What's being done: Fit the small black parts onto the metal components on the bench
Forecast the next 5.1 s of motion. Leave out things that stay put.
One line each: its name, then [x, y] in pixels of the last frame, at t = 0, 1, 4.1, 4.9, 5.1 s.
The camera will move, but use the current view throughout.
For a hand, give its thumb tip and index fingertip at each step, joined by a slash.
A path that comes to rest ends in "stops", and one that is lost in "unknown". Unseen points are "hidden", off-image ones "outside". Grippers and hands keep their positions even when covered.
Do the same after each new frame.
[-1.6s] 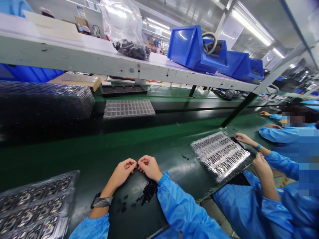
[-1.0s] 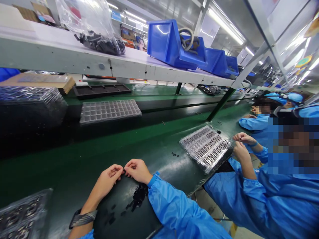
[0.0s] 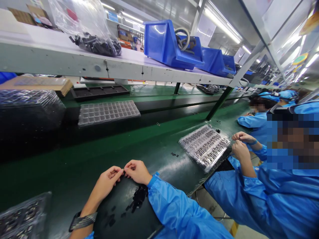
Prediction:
small metal component: [124, 173] [123, 173] [114, 170] [118, 172] [119, 173]
left hand: [125, 170]/[122, 174] [125, 170]/[123, 174] [114, 176]/[111, 169] [118, 176]/[117, 170] [119, 177]/[119, 171]

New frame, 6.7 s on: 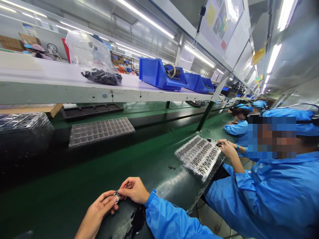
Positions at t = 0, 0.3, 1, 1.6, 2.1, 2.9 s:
small metal component: [117, 195] [117, 195] [119, 197] [119, 192] [119, 191] [90, 193]
left hand: [119, 197]/[117, 194] [120, 197]/[117, 193] [121, 196]/[119, 193] [122, 196]/[119, 189] [122, 196]/[119, 190] [91, 201]/[84, 195]
right hand: [117, 193]/[121, 190] [116, 195]/[121, 187] [115, 196]/[121, 187] [116, 192]/[122, 193] [116, 190]/[122, 192] [120, 186]/[123, 191]

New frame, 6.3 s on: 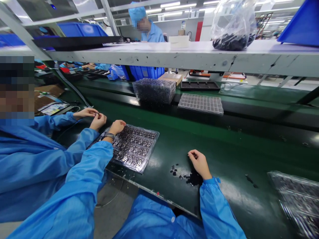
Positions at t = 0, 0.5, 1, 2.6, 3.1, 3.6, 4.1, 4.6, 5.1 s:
small metal component: hidden hidden hidden hidden [219, 125] [211, 120] [195, 143] [196, 149] [195, 148]
right hand: [188, 152]/[188, 156] [189, 153]/[188, 156] [182, 164]/[182, 163] [240, 144]/[235, 144] [217, 148]/[217, 147] [224, 150]/[224, 147] [215, 148]/[213, 148] [199, 150]/[197, 149] [197, 151]/[195, 149]

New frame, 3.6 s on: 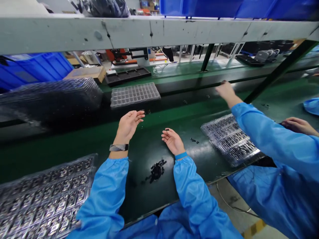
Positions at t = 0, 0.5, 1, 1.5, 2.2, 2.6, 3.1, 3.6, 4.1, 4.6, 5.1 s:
small metal component: [142, 112] [139, 143] [144, 147] [143, 147] [143, 149] [143, 148] [143, 148] [143, 148] [143, 148] [142, 149] [145, 149]
small black plastic part: hidden hidden hidden hidden hidden hidden hidden hidden hidden [152, 144] [196, 139]
left hand: [138, 113]/[137, 114] [138, 143]/[136, 143] [144, 148]/[146, 149] [143, 148]/[145, 150] [143, 148]/[144, 150] [142, 148]/[143, 151] [142, 148]/[143, 149] [142, 149]/[143, 151] [142, 149]/[143, 150] [141, 148]/[142, 149] [145, 150]/[145, 150]
right hand: [167, 132]/[167, 130] [159, 136]/[158, 136] [147, 147]/[146, 147] [144, 149]/[143, 147] [144, 148]/[142, 149] [144, 147]/[143, 149] [145, 146]/[146, 146] [145, 148]/[144, 150] [145, 149]/[143, 151] [153, 144]/[152, 145] [196, 139]/[197, 141]

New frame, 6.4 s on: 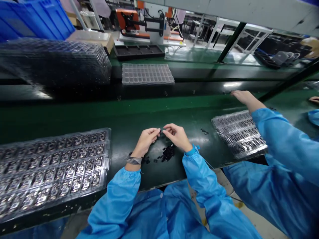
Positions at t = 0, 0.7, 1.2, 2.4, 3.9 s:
left hand: [162, 129]/[160, 134] [160, 128]/[159, 133] [160, 129]/[159, 133] [161, 130]/[160, 134] [155, 129]/[155, 125]

